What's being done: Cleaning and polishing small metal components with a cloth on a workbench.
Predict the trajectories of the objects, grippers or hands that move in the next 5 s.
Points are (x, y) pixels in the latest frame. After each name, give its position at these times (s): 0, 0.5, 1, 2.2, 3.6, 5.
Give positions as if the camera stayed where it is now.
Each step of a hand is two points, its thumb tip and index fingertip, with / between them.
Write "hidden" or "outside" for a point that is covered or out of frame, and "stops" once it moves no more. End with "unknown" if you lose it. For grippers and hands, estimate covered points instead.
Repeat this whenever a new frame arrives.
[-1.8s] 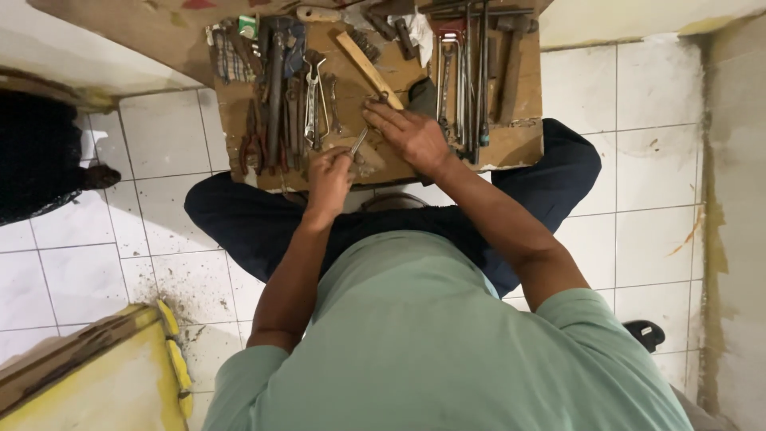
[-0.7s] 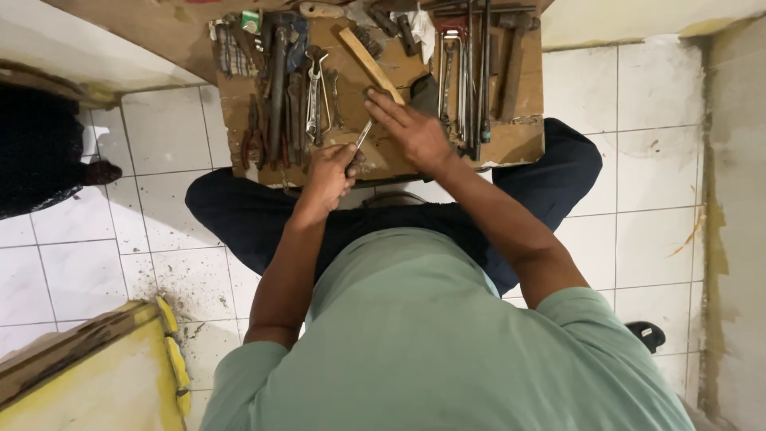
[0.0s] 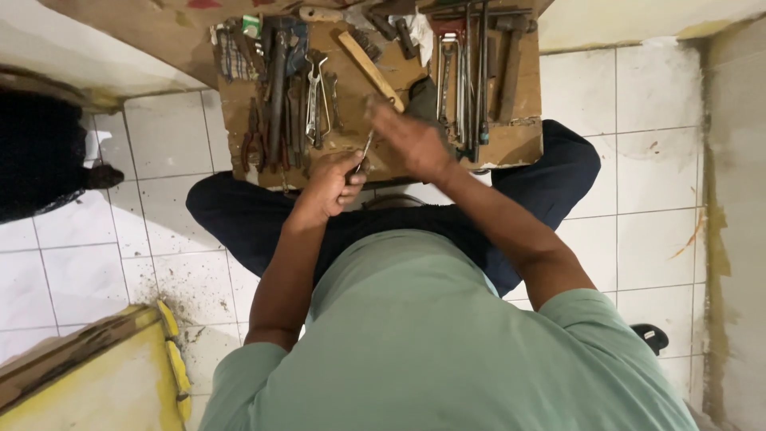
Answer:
small steel wrench: (367, 142) (368, 138) (364, 135) (352, 137) (365, 131) (359, 127)
small piece of gray sandpaper: (372, 104) (369, 100) (365, 95) (367, 145) (374, 119) (336, 134)
left hand: (358, 152)/(358, 162) (358, 154)/(351, 164) (356, 150)/(357, 161) (349, 127)/(355, 125) (351, 149)/(363, 153) (340, 154)/(350, 156)
right hand: (389, 138)/(367, 120) (383, 147)/(359, 134) (381, 129)/(361, 112) (364, 157)/(362, 157) (378, 130)/(365, 121) (372, 164)/(344, 137)

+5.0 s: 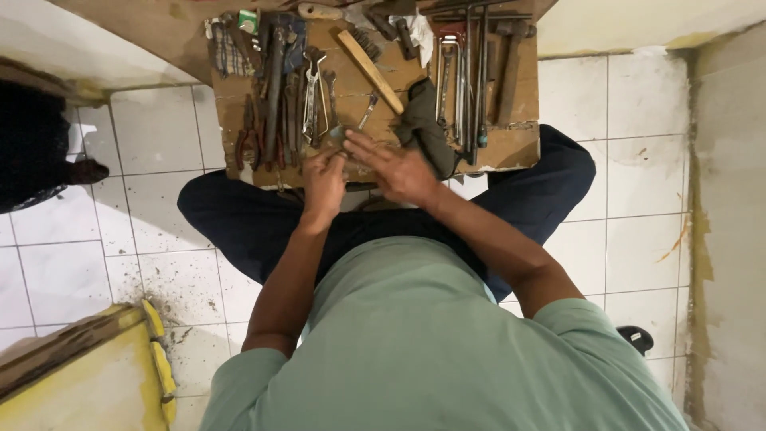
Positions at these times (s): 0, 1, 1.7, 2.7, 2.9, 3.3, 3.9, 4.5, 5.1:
small piece of gray sandpaper: (339, 134) (344, 122) (372, 114) (363, 112) (370, 103) (358, 109) (370, 99) (364, 97) (363, 103)
right hand: (373, 165)/(347, 138) (381, 155)/(352, 132) (385, 127)/(371, 117) (383, 137)/(359, 120) (389, 131)/(366, 117) (382, 142)/(361, 127) (385, 132)/(370, 114) (382, 124)/(363, 110) (382, 134)/(361, 119)

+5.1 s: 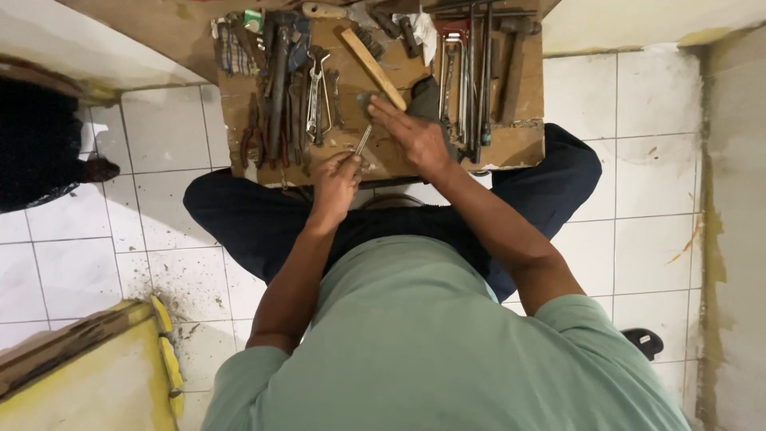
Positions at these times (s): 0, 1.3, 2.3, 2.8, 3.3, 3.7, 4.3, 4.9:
small piece of gray sandpaper: (365, 102) (372, 101) (372, 93) (355, 131) (380, 89) (377, 90) (359, 116) (370, 112)
right hand: (384, 133)/(364, 118) (387, 134)/(370, 120) (395, 123)/(374, 104) (371, 155)/(351, 143) (393, 116)/(380, 95) (391, 122)/(377, 99) (380, 147)/(358, 133) (389, 142)/(369, 120)

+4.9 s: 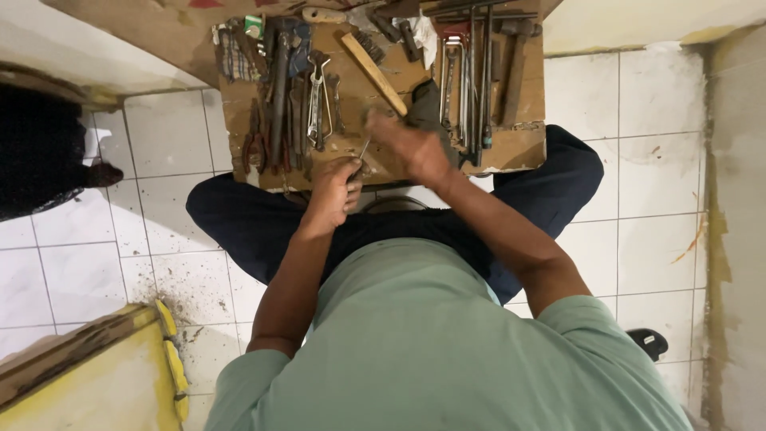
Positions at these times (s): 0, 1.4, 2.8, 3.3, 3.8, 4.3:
small steel wrench: (364, 147) (348, 131) (386, 149) (387, 154) hidden hidden
small piece of gray sandpaper: (371, 116) (343, 168) (337, 131) stops
dark olive and yellow cloth: (427, 113) (414, 126) (395, 116) (390, 122) (375, 136) (369, 140)
left hand: (358, 161)/(362, 167) (341, 154)/(350, 157) (380, 164)/(381, 156) (380, 168)/(380, 170) (372, 164)/(375, 160) (380, 151)/(382, 166)
right hand: (390, 145)/(370, 123) (424, 145)/(423, 120) (397, 101)/(397, 118) (393, 101)/(395, 114) (397, 118)/(386, 129) (384, 124)/(386, 126)

